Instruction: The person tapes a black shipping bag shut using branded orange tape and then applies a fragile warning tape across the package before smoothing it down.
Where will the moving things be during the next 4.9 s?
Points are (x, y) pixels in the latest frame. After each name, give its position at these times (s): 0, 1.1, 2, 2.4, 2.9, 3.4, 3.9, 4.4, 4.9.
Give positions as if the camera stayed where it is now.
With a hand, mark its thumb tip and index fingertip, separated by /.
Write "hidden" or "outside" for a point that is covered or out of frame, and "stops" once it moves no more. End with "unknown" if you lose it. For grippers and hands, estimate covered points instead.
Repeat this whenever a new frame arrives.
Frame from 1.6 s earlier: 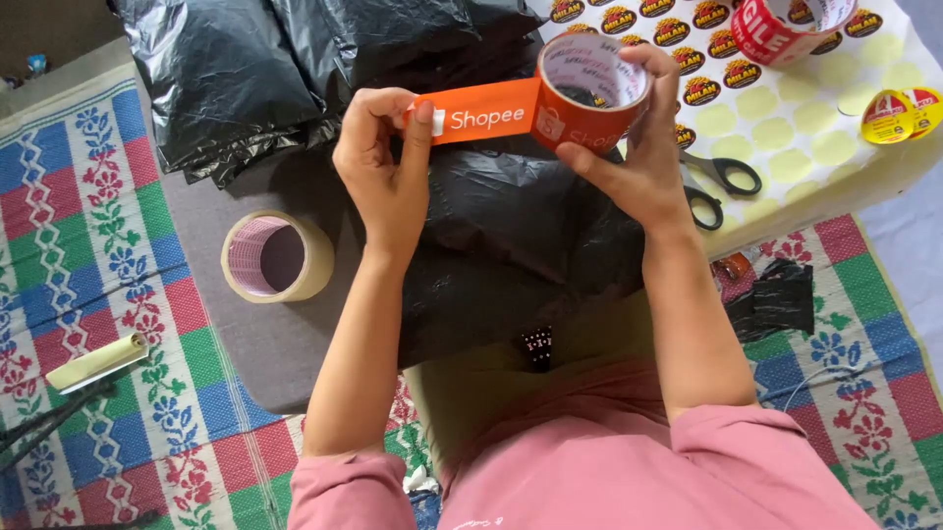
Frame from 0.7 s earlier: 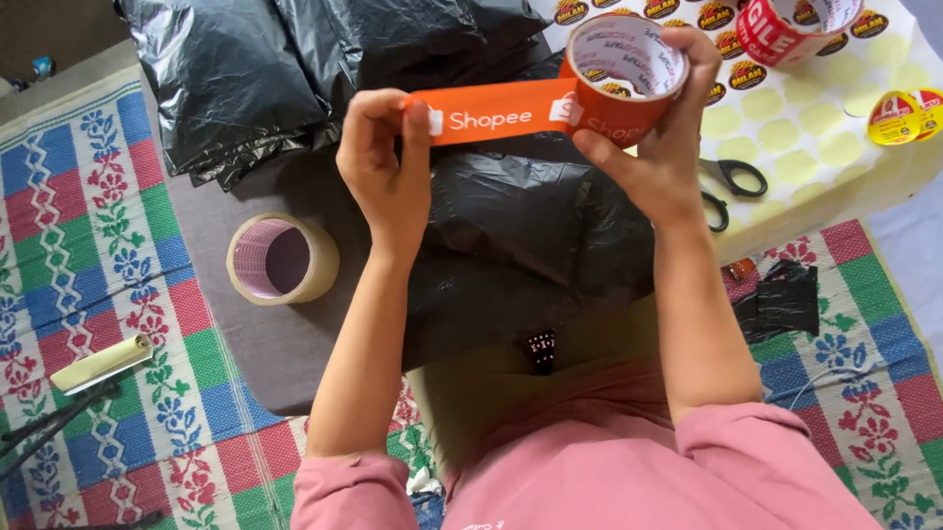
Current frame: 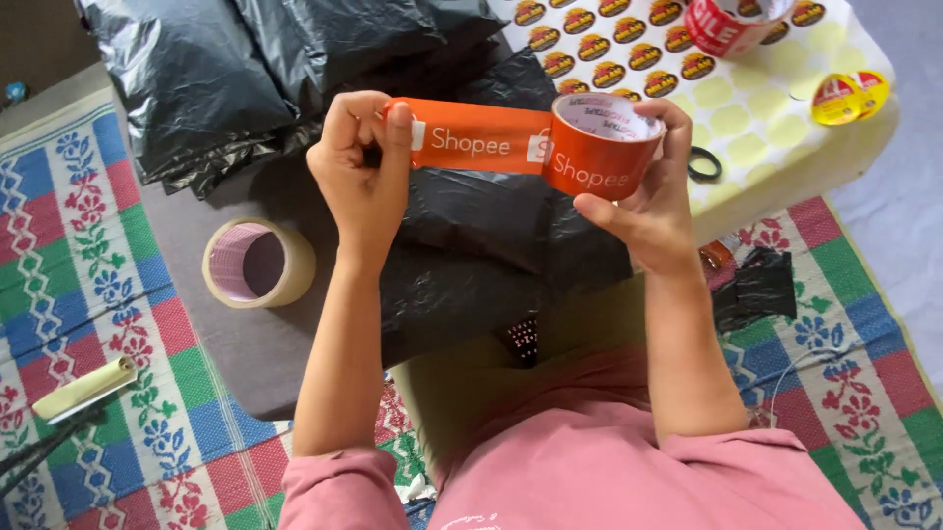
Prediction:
orange Shopee tape roll: (601, 144) (600, 207) (605, 214) (608, 209) (598, 198) (596, 193) (594, 190) (598, 205) (598, 205)
left hand: (394, 104)/(395, 126) (359, 267)/(359, 269) (319, 286)/(324, 293) (325, 276)/(330, 283) (333, 264)/(337, 269) (326, 266)/(333, 270) (343, 269)/(347, 275) (330, 271)/(334, 276) (334, 280)/(338, 289)
right hand: (584, 198)/(641, 117) (614, 182)/(632, 155) (607, 180)/(617, 168) (607, 175)/(613, 161) (599, 170)/(599, 161) (595, 166)/(595, 161) (588, 171)/(593, 157) (618, 218)/(608, 141) (632, 234)/(632, 163)

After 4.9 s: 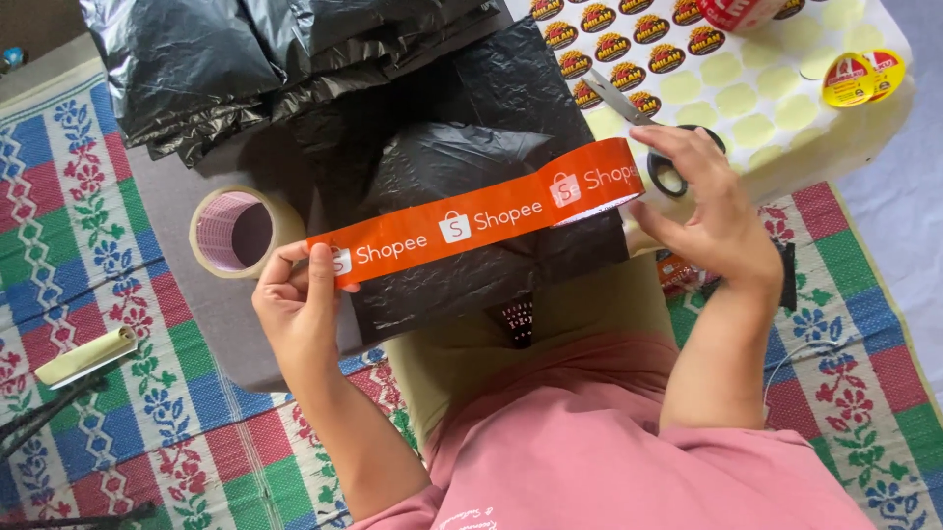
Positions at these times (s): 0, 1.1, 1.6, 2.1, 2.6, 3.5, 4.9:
black-handled scissors: (657, 132) (695, 182) (602, 315) (575, 269) (572, 265) stops
right hand: (625, 208)/(630, 134) (696, 227)/(709, 182) (637, 367)/(577, 323) (585, 297)/(546, 281) (582, 290)/(546, 278) (579, 296)/(553, 287) (571, 291)/(552, 281)

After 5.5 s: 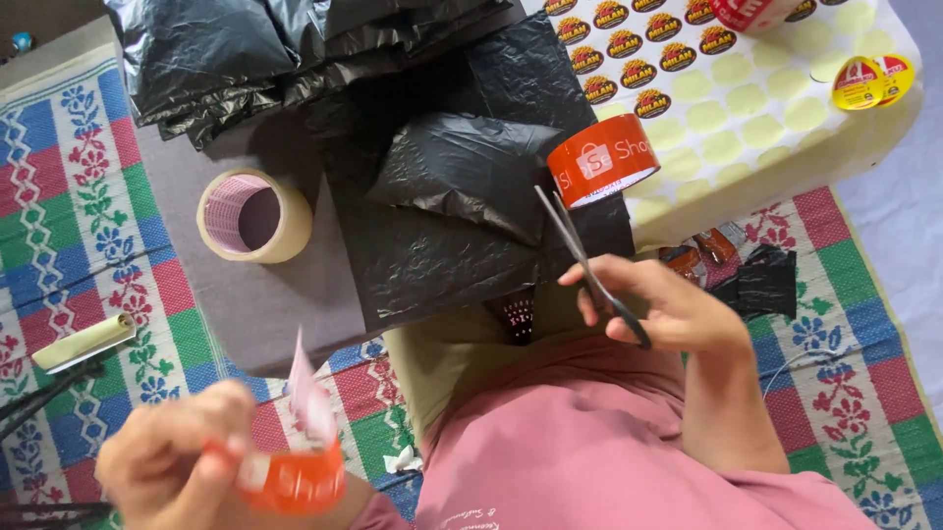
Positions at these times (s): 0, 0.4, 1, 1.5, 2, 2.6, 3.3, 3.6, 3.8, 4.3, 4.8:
orange Shopee tape roll: (603, 159) (603, 159) (603, 159) (684, 121) (703, 101) stops
strip of orange Shopee tape: (302, 464) (351, 493) (400, 459) (414, 485) (495, 395) (395, 442) (433, 459) (478, 385) (442, 360) (476, 390) (473, 203)
black-handled scissors: (589, 271) (706, 159) (685, 135) (708, 147) stops
small black plastic package: (466, 174) (466, 174) (466, 174) (466, 174) (466, 174) (466, 174) (485, 182) stops
left hand: (224, 450)/(235, 447) (327, 498)/(331, 479) (372, 456)/(372, 445) (388, 457)/(390, 449) (479, 386)/(471, 367) (397, 485)/(393, 450) (444, 467)/(452, 441) (484, 377)/(487, 361) (441, 332)/(435, 335) (484, 373)/(473, 361) (361, 185)/(359, 178)
right hand: (609, 329)/(565, 284) (689, 206)/(734, 168) (671, 180)/(675, 120) (723, 93)/(730, 81) (648, 251)/(632, 174) (495, 237)/(505, 179) (544, 235)/(530, 203) (562, 391)/(482, 330) (533, 368)/(480, 314) (490, 396)/(461, 388) (584, 194)/(579, 176)

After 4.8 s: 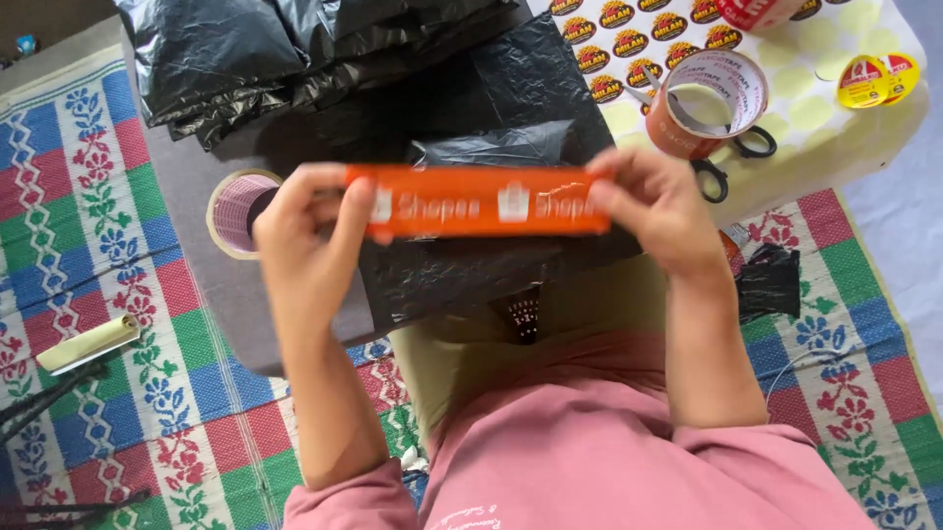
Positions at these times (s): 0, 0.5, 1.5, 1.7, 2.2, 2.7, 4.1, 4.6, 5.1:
strip of orange Shopee tape: (483, 202) (492, 140) (493, 143) (493, 142) (492, 142) (488, 147) (483, 135) (490, 131) (488, 127)
small black plastic package: (494, 169) (494, 169) (494, 169) (494, 169) (494, 169) (494, 169) (482, 151) (493, 143) (489, 139)
left hand: (373, 183)/(371, 177) (392, 132)/(392, 137) (393, 138)/(398, 144) (395, 137)/(399, 143) (393, 133)/(398, 143) (393, 135)/(395, 145) (373, 119)/(379, 122) (373, 126)/(384, 133) (370, 124)/(382, 133)
right hand: (593, 192)/(588, 175) (590, 115)/(588, 93) (591, 121)/(584, 103) (593, 119)/(583, 104) (591, 120)/(582, 104) (589, 126)/(579, 115) (591, 111)/(591, 94) (602, 93)/(595, 72) (603, 89)/(588, 97)

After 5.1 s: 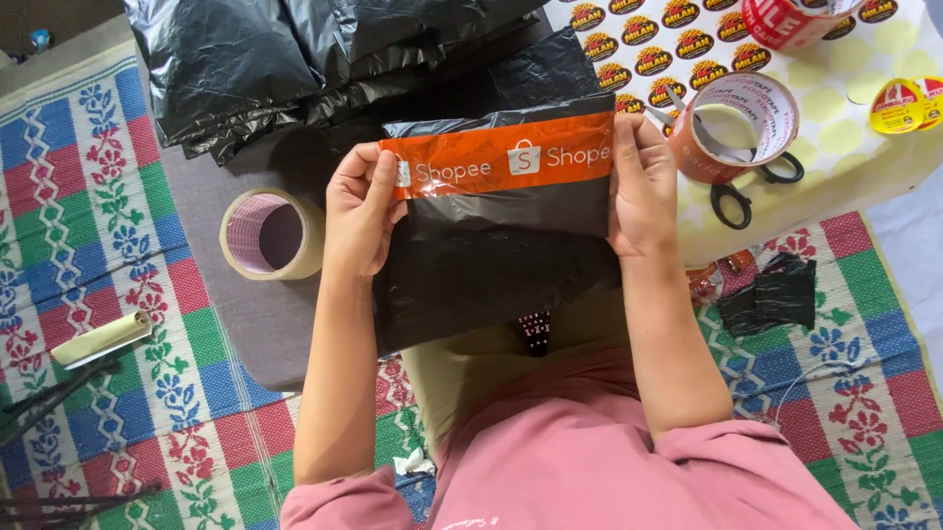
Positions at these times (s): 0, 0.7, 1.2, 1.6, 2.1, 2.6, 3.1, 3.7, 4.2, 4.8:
strip of orange Shopee tape: (504, 158) (501, 180) (501, 185) (491, 181) (493, 181) (502, 167) (512, 167) (504, 160) stops
small black plastic package: (505, 172) (498, 194) (499, 196) (489, 199) (492, 198) (501, 188) (516, 190) (506, 189) stops
left hand: (385, 154)/(396, 161) (395, 170)/(400, 155) (394, 172)/(406, 156) (396, 156)/(403, 129) (385, 154)/(386, 132) (414, 155)/(409, 123) (429, 169)/(401, 124) (501, 205)/(500, 148) stops
right hand: (623, 122)/(608, 128) (589, 143)/(581, 141) (589, 147)/(582, 145) (576, 148)/(571, 148) (577, 148)/(577, 149) (584, 150)/(584, 142) (584, 127)/(610, 93) (502, 206)/(503, 148) (502, 205)/(508, 137) (501, 208)/(509, 141)

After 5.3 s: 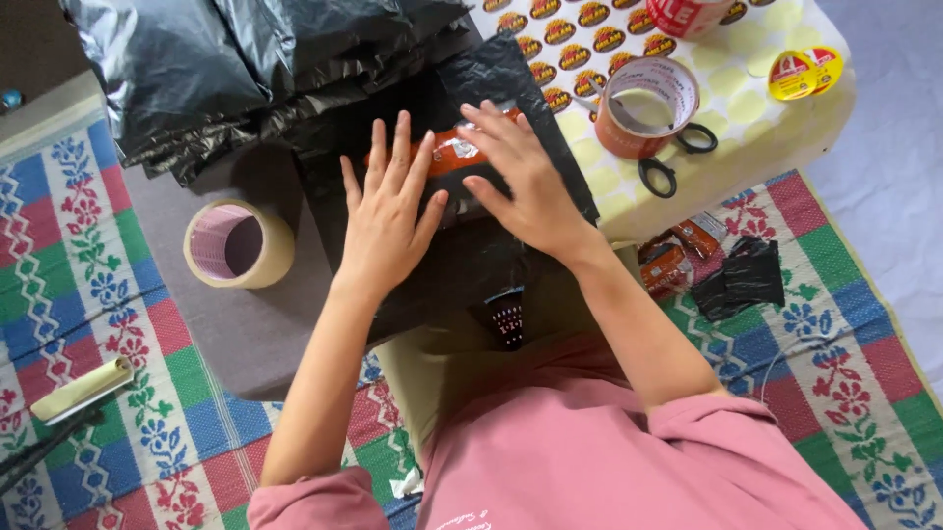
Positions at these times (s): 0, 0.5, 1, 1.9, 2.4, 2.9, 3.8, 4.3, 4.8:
red and white fragile tape roll: (690, 15) (686, 18) (684, 14) (437, 210) (435, 231) (441, 231) stops
left hand: (446, 195)/(433, 134) (413, 233)/(398, 189) (414, 236)/(400, 195) (452, 256)/(381, 188) (396, 296)/(396, 198) (421, 271)/(406, 207) (414, 271)/(426, 202) (417, 272)/(427, 205) (394, 295)/(416, 197)
right hand: (461, 179)/(454, 127) (707, 20)/(716, 24) (699, 11)/outside (476, 229)/(471, 218) (479, 248)/(473, 244) (483, 251)/(467, 243) (482, 255)/(474, 247) (478, 257)/(477, 251) (484, 255)/(481, 251)

